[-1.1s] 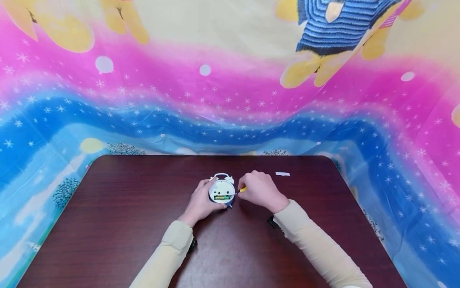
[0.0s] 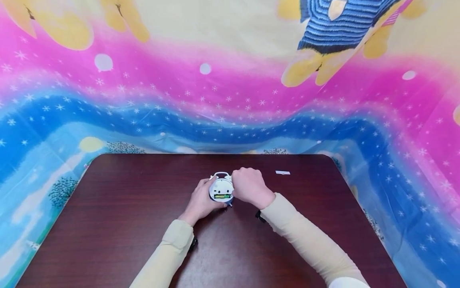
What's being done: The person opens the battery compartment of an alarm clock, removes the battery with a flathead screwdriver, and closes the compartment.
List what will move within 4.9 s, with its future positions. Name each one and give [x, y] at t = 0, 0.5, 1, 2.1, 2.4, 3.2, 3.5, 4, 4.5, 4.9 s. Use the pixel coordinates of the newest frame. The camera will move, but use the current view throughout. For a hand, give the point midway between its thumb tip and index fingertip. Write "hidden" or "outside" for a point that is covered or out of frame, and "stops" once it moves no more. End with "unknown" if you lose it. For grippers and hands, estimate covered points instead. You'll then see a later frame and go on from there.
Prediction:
right hand: [239, 189] [237, 187] [240, 192] [242, 193] [241, 190] [244, 193] [241, 193] [242, 193] [243, 193] [234, 198]

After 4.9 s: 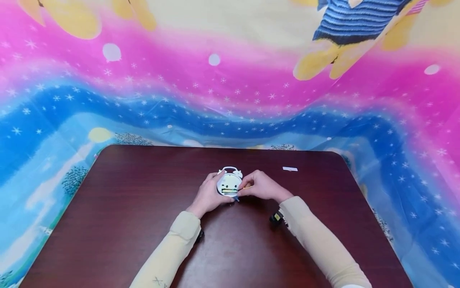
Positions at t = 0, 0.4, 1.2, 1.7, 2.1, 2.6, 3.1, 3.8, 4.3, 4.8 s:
yellow-handled flathead screwdriver: [247, 187] [251, 184] [249, 184] [247, 185] [250, 186] [252, 187] [254, 190] [254, 186] [256, 183] [259, 180]
right hand: [241, 193] [251, 189] [240, 182] [248, 190] [249, 190] [251, 190] [253, 191] [253, 188] [254, 183] [259, 180]

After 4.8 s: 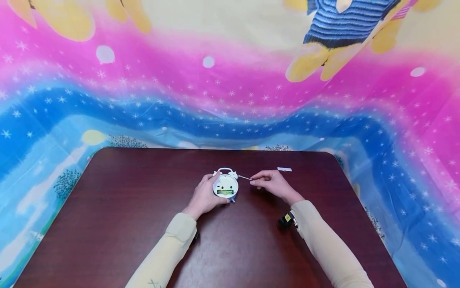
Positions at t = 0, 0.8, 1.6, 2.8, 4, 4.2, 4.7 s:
yellow-handled flathead screwdriver: [254, 181] [257, 178] [264, 172] [267, 172] [264, 175] [263, 176] [267, 175]
right hand: [253, 181] [258, 179] [264, 172] [268, 173] stops

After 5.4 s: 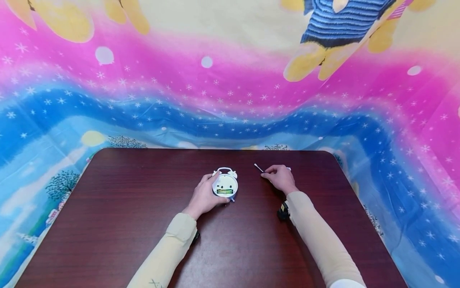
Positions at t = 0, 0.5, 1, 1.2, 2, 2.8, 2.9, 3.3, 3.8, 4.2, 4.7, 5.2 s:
right hand: [266, 175] [266, 175] [266, 174] [266, 171] [256, 165] [243, 174] [241, 175] [236, 183] [231, 189] [229, 191] [230, 191] [232, 194]

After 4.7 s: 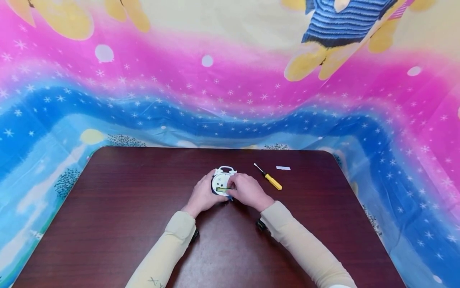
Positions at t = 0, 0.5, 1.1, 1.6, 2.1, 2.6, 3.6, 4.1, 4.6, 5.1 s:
green and gold battery: [224, 190] [224, 189] [224, 190] [223, 189] [223, 189] [222, 189] [223, 188] [224, 187] [226, 185] [233, 182]

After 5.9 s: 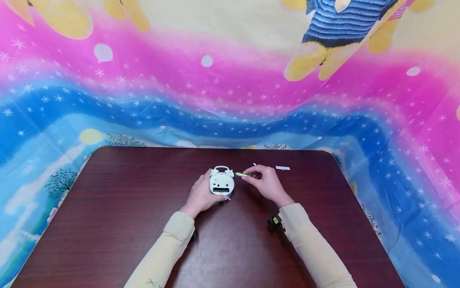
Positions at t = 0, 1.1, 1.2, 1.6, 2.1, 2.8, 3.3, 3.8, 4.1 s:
green and gold battery: [243, 175] [260, 167] [262, 167] [268, 166] [278, 167] [291, 167] [294, 170] [294, 174] [293, 178]
right hand: [246, 176] [265, 168] [267, 168] [273, 167] [282, 168] [295, 168] [299, 172] [299, 176] [299, 179]

